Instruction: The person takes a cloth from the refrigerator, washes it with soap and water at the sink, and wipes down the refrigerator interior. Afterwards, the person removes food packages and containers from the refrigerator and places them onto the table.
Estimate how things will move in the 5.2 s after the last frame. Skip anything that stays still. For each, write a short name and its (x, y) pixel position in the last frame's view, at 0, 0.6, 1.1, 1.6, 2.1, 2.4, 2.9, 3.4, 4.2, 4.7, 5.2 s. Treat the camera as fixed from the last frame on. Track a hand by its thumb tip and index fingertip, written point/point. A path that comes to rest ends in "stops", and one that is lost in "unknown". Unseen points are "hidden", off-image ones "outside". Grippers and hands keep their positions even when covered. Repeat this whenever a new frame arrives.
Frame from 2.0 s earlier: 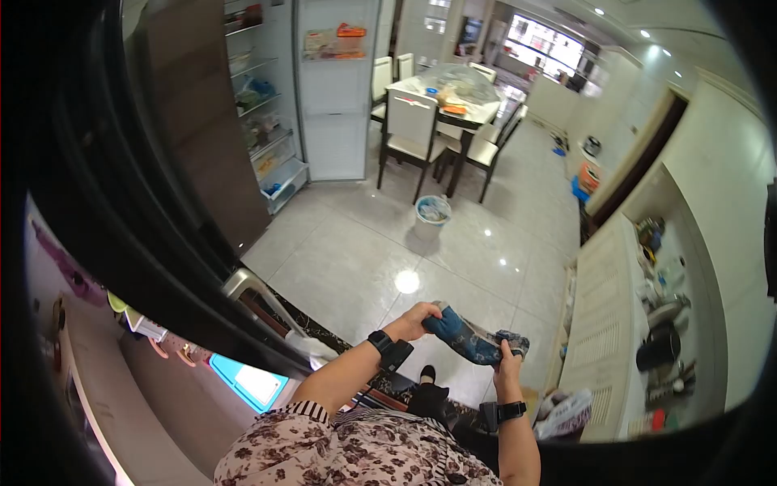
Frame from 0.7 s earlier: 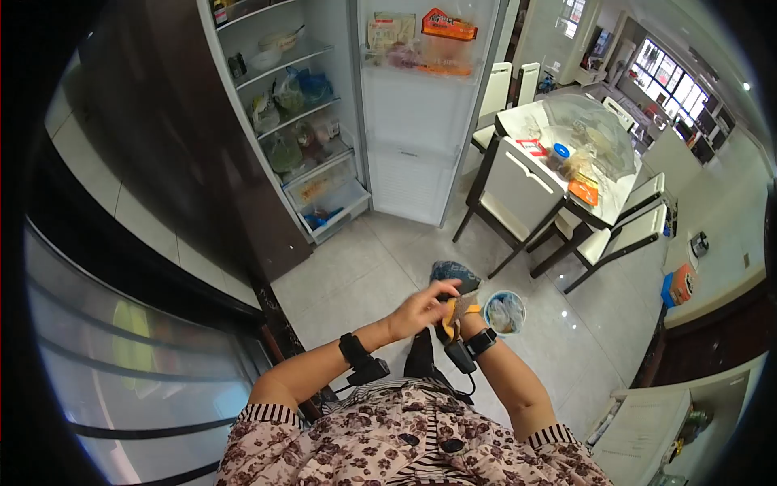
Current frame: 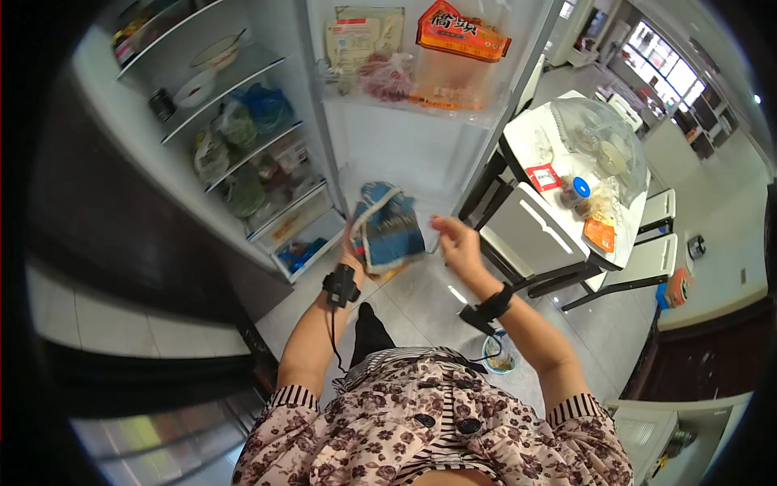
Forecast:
blue patterned cloth: (387, 227) (395, 141) (414, 163) (418, 183) (358, 181) (402, 196) (430, 161) (400, 179) (422, 189) (421, 190) (431, 195)
left hand: (354, 205)/(378, 204) (371, 110)/(386, 106) (445, 145)/(429, 145) (423, 160)/(412, 161) (369, 155)/(370, 154) (424, 172)/(420, 167) (402, 125)/(417, 121) (400, 176)/(409, 169) (413, 193)/(430, 192) (412, 197)/(428, 199) (422, 203)/(434, 207)
right hand: (445, 233)/(436, 220) (520, 115)/(507, 117) (519, 116)/(506, 119) (517, 114)/(507, 117) (516, 119)/(503, 123) (517, 119)/(504, 122) (510, 118)/(501, 121) (517, 121)/(500, 123) (449, 207)/(447, 214) stops

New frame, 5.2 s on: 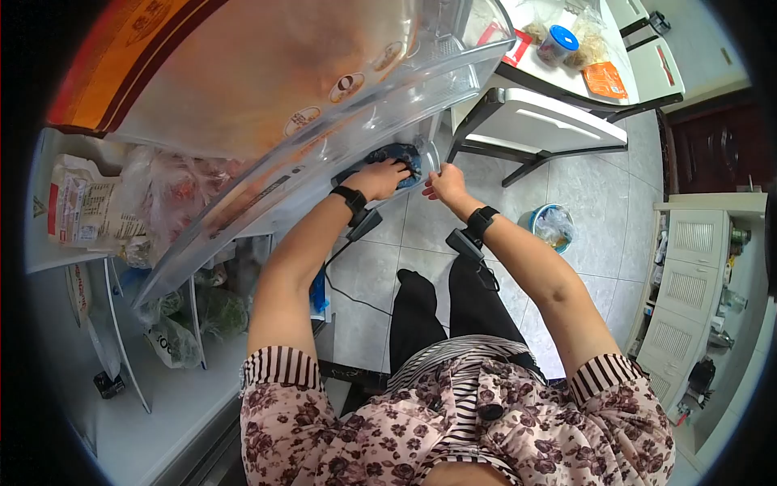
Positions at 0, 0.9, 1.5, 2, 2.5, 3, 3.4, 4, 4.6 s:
blue patterned cloth: (392, 163) (411, 165) (356, 192) (318, 204) (395, 229) (302, 211) (294, 223) (353, 194) (290, 227)
left hand: (391, 183)/(406, 172) (418, 173)/(425, 175) (346, 211)/(355, 200) (303, 193)/(304, 189) (417, 245)/(409, 229) (294, 245)/(270, 258) (301, 244)/(279, 245) stops
right hand: (429, 169)/(431, 174) (435, 164)/(429, 176) (435, 164)/(431, 172) (446, 167)/(446, 172) (401, 189)/(389, 206) (315, 215)/(306, 205) (309, 223)/(299, 219) (360, 192)/(348, 185) (297, 220)/(292, 218)

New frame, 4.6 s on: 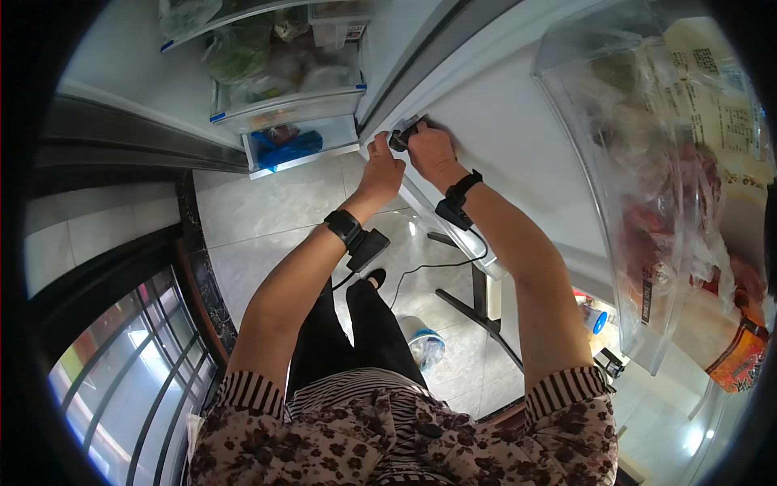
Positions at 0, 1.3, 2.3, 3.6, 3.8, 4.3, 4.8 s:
blue patterned cloth: (407, 136) (404, 152) (419, 147) (486, 286) (485, 286) stops
left hand: (398, 160)/(383, 131) (403, 161)/(380, 140) (416, 172)/(405, 162) (405, 163)/(392, 137) (402, 167)/(394, 137) (408, 160)/(394, 135) (419, 120)/(402, 124)
right hand: (418, 145)/(418, 138) (410, 159)/(412, 149) (431, 159)/(431, 151) (499, 267)/(501, 276) (499, 267)/(501, 276) (497, 267)/(500, 277) (493, 265)/(492, 272)

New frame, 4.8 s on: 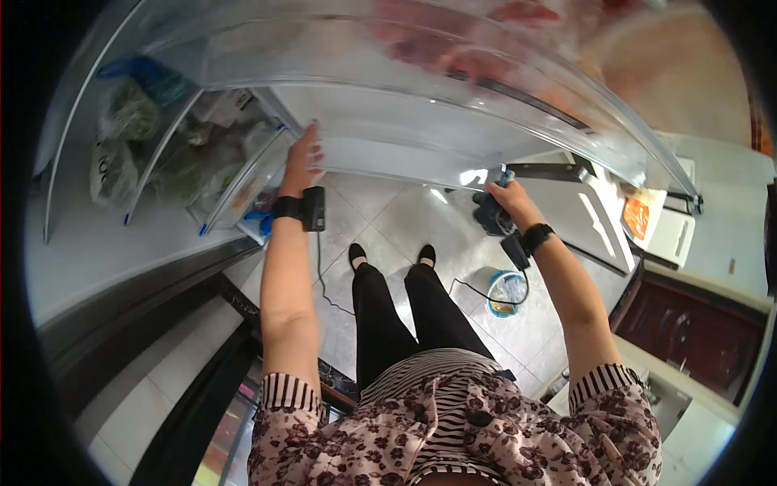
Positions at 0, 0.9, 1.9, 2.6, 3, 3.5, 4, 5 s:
blue patterned cloth: (492, 210) (484, 165) (354, 129) (442, 171) (416, 167) (479, 213) (534, 236) (544, 248)
left hand: (314, 123)/(317, 132) (314, 125)/(318, 132) (301, 127)/(320, 135) (304, 123)/(322, 139) (307, 122)/(324, 137) (431, 187)/(444, 187) (504, 208)/(505, 208) (589, 221)/(587, 228)
right hand: (486, 181)/(494, 188) (477, 158)/(487, 155) (349, 149)/(355, 142) (452, 172)/(447, 166) (415, 151)/(418, 155) (522, 201)/(495, 183) (571, 241)/(561, 223) (528, 272)/(515, 273)

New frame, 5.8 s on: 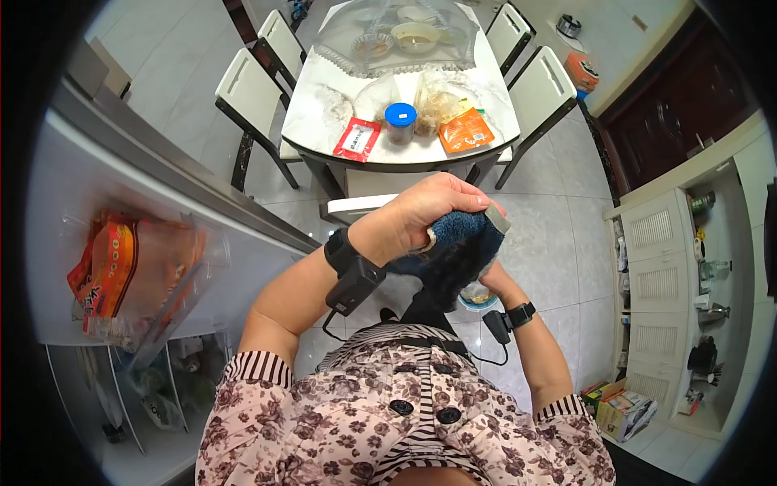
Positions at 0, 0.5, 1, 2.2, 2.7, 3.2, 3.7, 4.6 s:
blue patterned cloth: (459, 253) (504, 234) (534, 214) (464, 141) (422, 166) (389, 192) (365, 232) (407, 235)
clear jar with blue lid: (399, 123) (399, 123) (405, 113) (420, 106) (391, 123) (366, 194) (299, 290) (218, 314)
left hand: (486, 199)/(496, 210) (541, 157)/(544, 164) (419, 133)/(396, 104) (403, 96)/(389, 104) (387, 135)/(376, 126) (381, 226)/(350, 189) (355, 277)/(325, 243) (236, 299)/(201, 313)
right hand: (463, 255)/(461, 242) (498, 252)/(486, 247) (551, 207)/(542, 195) (477, 121)/(452, 122) (412, 148)/(390, 151) (384, 183)/(367, 182) (345, 220)/(338, 222) (387, 204)/(375, 199)

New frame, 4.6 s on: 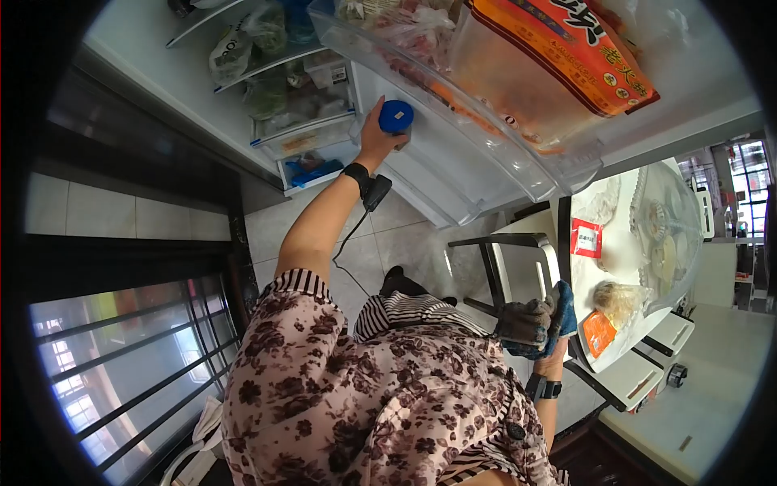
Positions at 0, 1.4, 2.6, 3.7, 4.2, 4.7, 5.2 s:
blue patterned cloth: (538, 323) (585, 382) (561, 382) (602, 320) (564, 296) (483, 249) (475, 268)
clear jar with blue lid: (395, 120) (547, 189) stops
clear zip bag of food: (606, 240) (606, 240) (587, 210) (609, 261) (550, 296) (458, 245) (387, 160)
left hand: (406, 136)/(377, 94) (515, 251)/(537, 242) (601, 238)/(614, 206) (650, 261)/(644, 269) (591, 312)/(623, 266) (458, 221)/(438, 219) (380, 145)/(384, 135)
right hand: (565, 300)/(562, 283) (604, 365)/(622, 365) (580, 390)/(582, 384) (620, 314)/(612, 288) (570, 274)/(555, 258) (479, 231)/(457, 231) (486, 251)/(475, 235)

